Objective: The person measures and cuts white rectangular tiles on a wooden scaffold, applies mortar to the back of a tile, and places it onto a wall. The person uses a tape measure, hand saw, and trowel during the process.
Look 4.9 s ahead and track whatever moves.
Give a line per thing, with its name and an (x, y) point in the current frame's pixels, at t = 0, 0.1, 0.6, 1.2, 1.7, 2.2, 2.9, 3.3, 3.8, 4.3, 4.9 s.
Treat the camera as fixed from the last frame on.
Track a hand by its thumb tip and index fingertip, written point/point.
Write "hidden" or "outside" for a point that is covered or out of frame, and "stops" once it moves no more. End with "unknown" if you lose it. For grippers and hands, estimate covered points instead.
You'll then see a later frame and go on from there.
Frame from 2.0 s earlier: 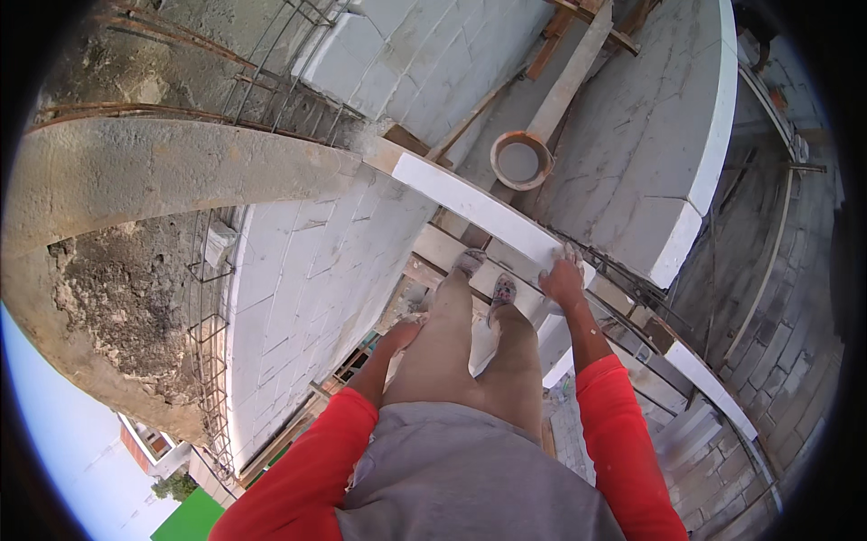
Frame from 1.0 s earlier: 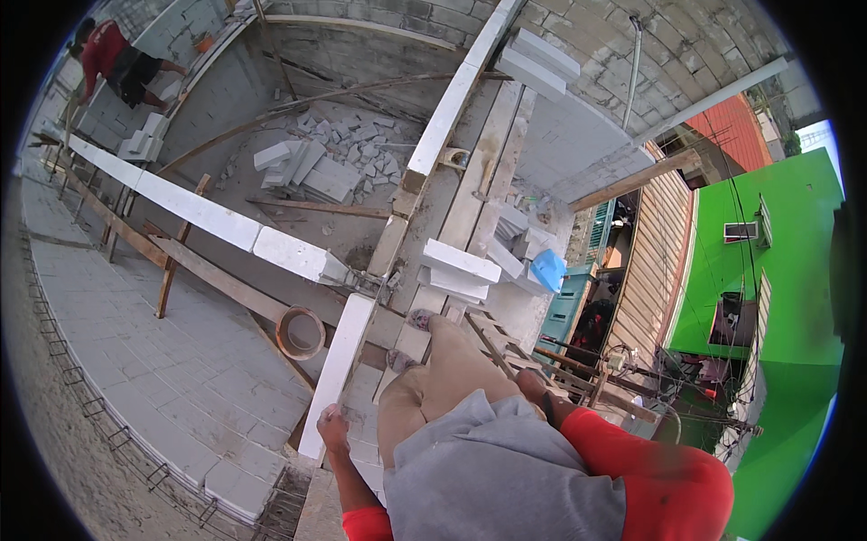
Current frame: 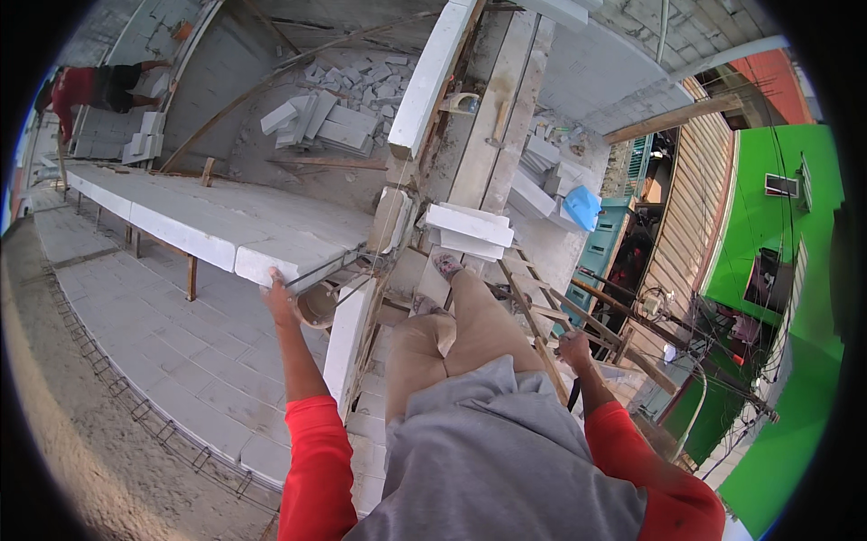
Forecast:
black and orange tape measure: hidden hidden hidden hidden hidden (449, 72) hidden hidden (452, 130) (395, 236) (404, 341)
left hand: (272, 268)/(272, 272) (274, 267)/(276, 271) (280, 263)/(276, 266) (283, 263)/(276, 270) (276, 279)/(272, 290) (249, 349)/(255, 357) (253, 347)/(259, 362) (264, 328)/(267, 344) (272, 307)/(275, 323) (279, 371)/(297, 369) (419, 335)/(420, 331)
right hand: (559, 338)/(556, 346) (560, 332)/(556, 340) (560, 342)/(565, 346) (583, 337)/(589, 343) (536, 192)/(543, 196) (464, 123)/(469, 125) (475, 92)/(478, 87) (504, 96)/(505, 91) (483, 141)/(465, 152) (425, 250)/(430, 248) (421, 335)/(413, 323)

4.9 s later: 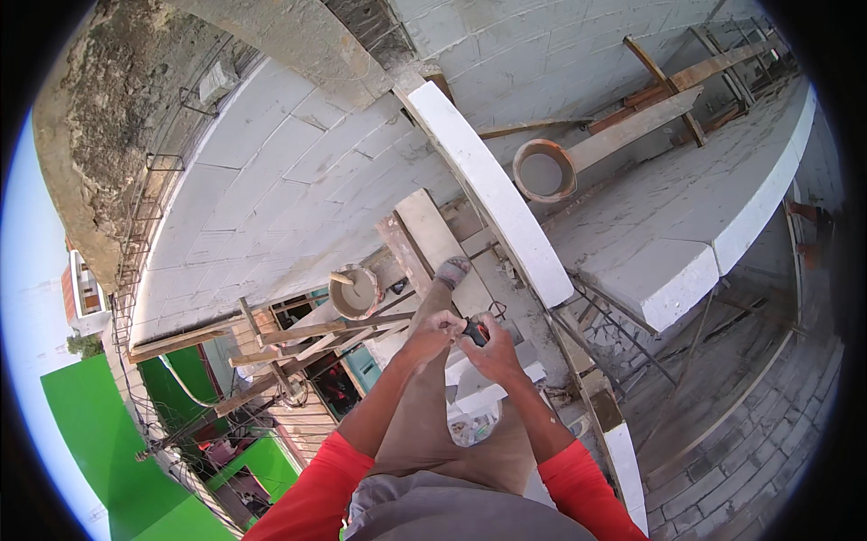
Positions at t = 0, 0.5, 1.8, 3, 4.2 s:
black and orange tape measure: (475, 331) (461, 280) (495, 128) (493, 128) (519, 478)
left hand: (461, 321)/(463, 324) (340, 129)/(355, 135) (435, 319)/(415, 313) (436, 301)/(416, 294) (453, 346)/(453, 343)
right hand: (463, 339)/(479, 329) (483, 296)/(486, 296) (494, 126)/(504, 131) (492, 126)/(501, 133) (487, 468)/(495, 458)

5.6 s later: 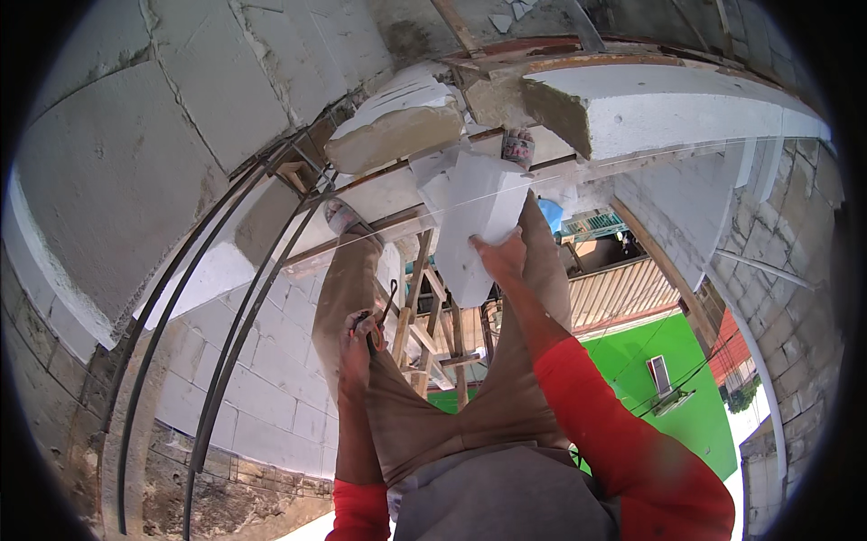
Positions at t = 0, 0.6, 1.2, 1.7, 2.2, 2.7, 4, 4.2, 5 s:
black and orange tape measure: (363, 325) (394, 308) (399, 281) (437, 281) (444, 289) (418, 314) (217, 405) (218, 405) (209, 408)
hand saw with pale yellow handle: (585, 27) (585, 27) (585, 27) (585, 27) (663, 186) (635, 326) (483, 495) (458, 492) (449, 414)
white rectangular block: (481, 223) (624, 179) (568, 148) (590, 196) (573, 179) stops
left hand: (368, 319)/(370, 313) (402, 294)/(402, 295) (408, 268)/(406, 268) (444, 267)/(443, 269) (454, 274)/(453, 275) (422, 300)/(432, 302) (222, 412)/(220, 395) (221, 408)/(222, 391) (206, 399)/(218, 377)
right hand: (475, 239)/(510, 228) (604, 192)/(628, 201) (562, 181)/(581, 168) (597, 115)/(597, 110) (637, 222)/(640, 226) (631, 356)/(636, 361) (522, 463)/(534, 464) (491, 464)/(498, 467) (410, 424)/(418, 426)

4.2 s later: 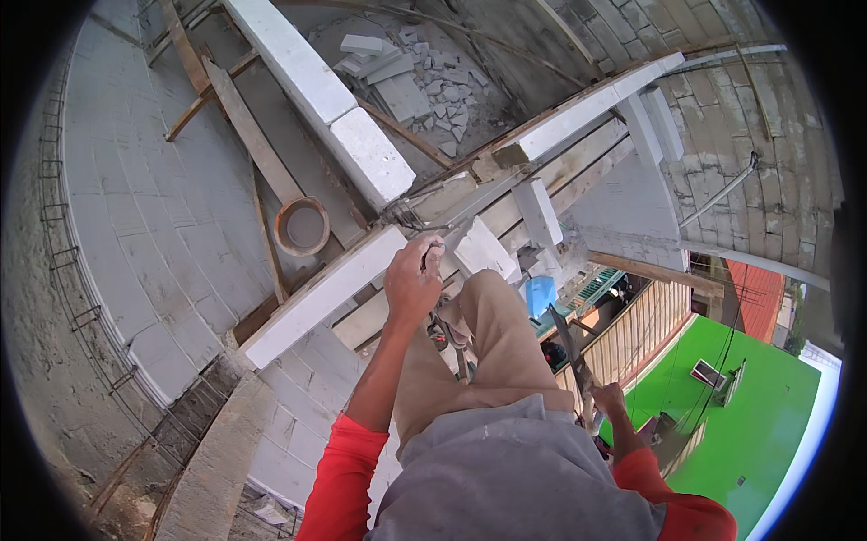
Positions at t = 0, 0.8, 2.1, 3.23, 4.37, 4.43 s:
black and orange tape measure: (425, 261) (400, 300) (393, 315) (453, 244) (462, 227) (461, 232)
hand saw with pale yellow handle: (574, 360) (540, 346) (514, 310) (503, 219) (508, 231) (508, 231)
left hand: (433, 252)/(434, 241) (405, 282)/(405, 282) (401, 305)/(396, 312) (459, 237)/(455, 241) (472, 227)/(467, 226) (471, 231)/(467, 232)
right hand: (589, 390)/(598, 398) (514, 399)/(520, 410) (483, 352)/(484, 356) (503, 248)/(510, 248) (500, 287)/(503, 286) (493, 287)/(496, 285)

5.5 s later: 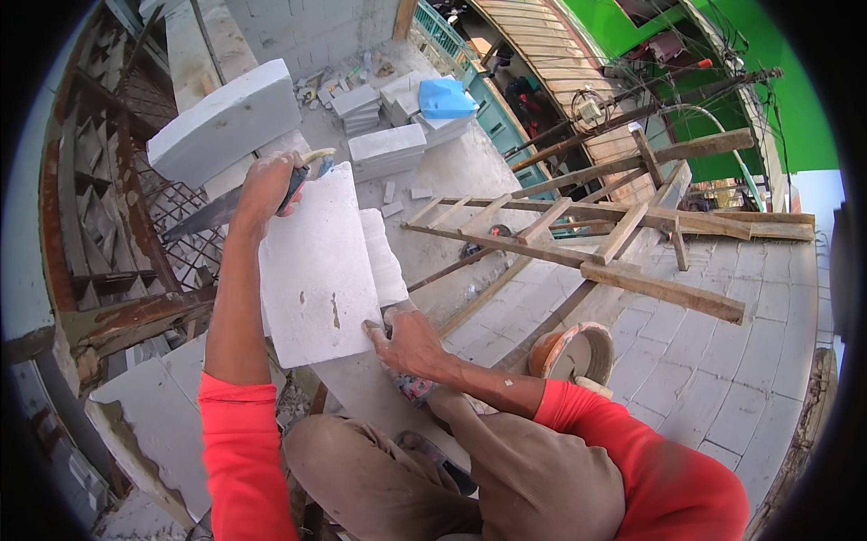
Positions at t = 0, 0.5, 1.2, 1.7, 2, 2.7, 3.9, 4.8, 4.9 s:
black and orange tape measure: (290, 185) (233, 347) (259, 339) (210, 333) (216, 327) (207, 332) (216, 331) (298, 422) (299, 421)
left hand: (295, 161)/(298, 171) (226, 324)/(233, 328) (262, 317)/(250, 308) (220, 310)/(224, 314) (228, 306)/(229, 305) (227, 304)/(224, 312) (234, 289)/(236, 293) (314, 389)/(329, 404) (307, 389)/(328, 405)
right hand: (370, 327)/(390, 330) (365, 200)/(380, 176) (263, 306)/(267, 313) (331, 192)/(328, 185) (327, 198)/(329, 192) (325, 209)/(324, 197) (340, 203)/(331, 193) (411, 270)/(389, 263) (397, 262)/(374, 255)

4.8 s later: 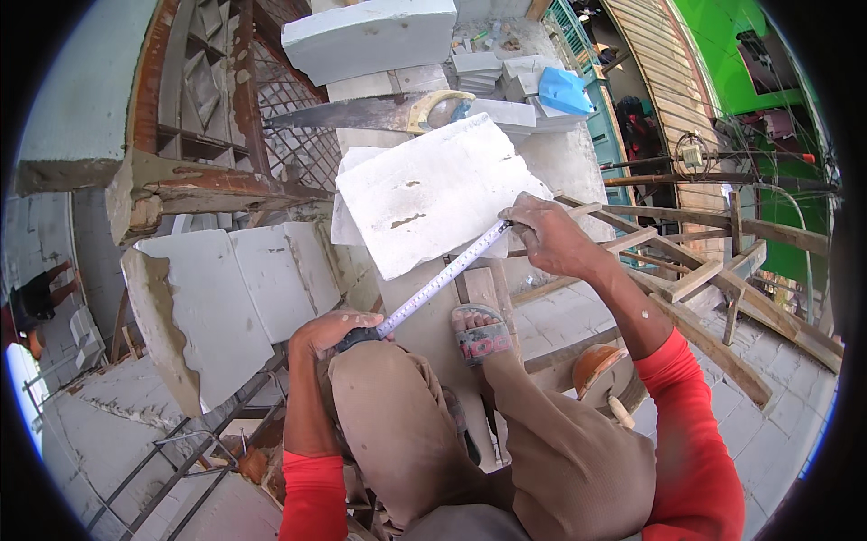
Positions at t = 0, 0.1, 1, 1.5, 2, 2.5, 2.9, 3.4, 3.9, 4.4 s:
black and orange tape measure: (358, 339) (360, 339) (343, 286) (344, 273) (303, 158) (250, 118) (235, 119) (238, 126) stops
hand saw with pale yellow handle: (375, 114) (375, 114) (375, 114) (375, 114) (375, 114) (375, 114) (375, 114) (383, 113) (381, 108) (548, 93)
white block with chipped edge: (436, 193) (436, 193) (436, 193) (436, 193) (444, 194) (440, 198) (439, 200) (440, 204) (443, 200) (454, 187)
left hand: (383, 312)/(389, 334) (376, 311)/(387, 334) (354, 263)/(351, 259) (354, 249)/(344, 241) (298, 130)/(306, 139) (268, 113)/(238, 121) (247, 121)/(240, 120) (285, 113)/(275, 114) (380, 163)/(339, 153) (395, 143)/(373, 149)
right hand: (526, 231)/(508, 217) (519, 218)/(500, 203) (506, 121)/(486, 112) (484, 135)/(466, 125) (428, 195)/(420, 160) (426, 202)/(416, 165) (426, 201)/(415, 166) (433, 120)/(442, 110) (445, 120)/(443, 109) (615, 137)/(619, 136)

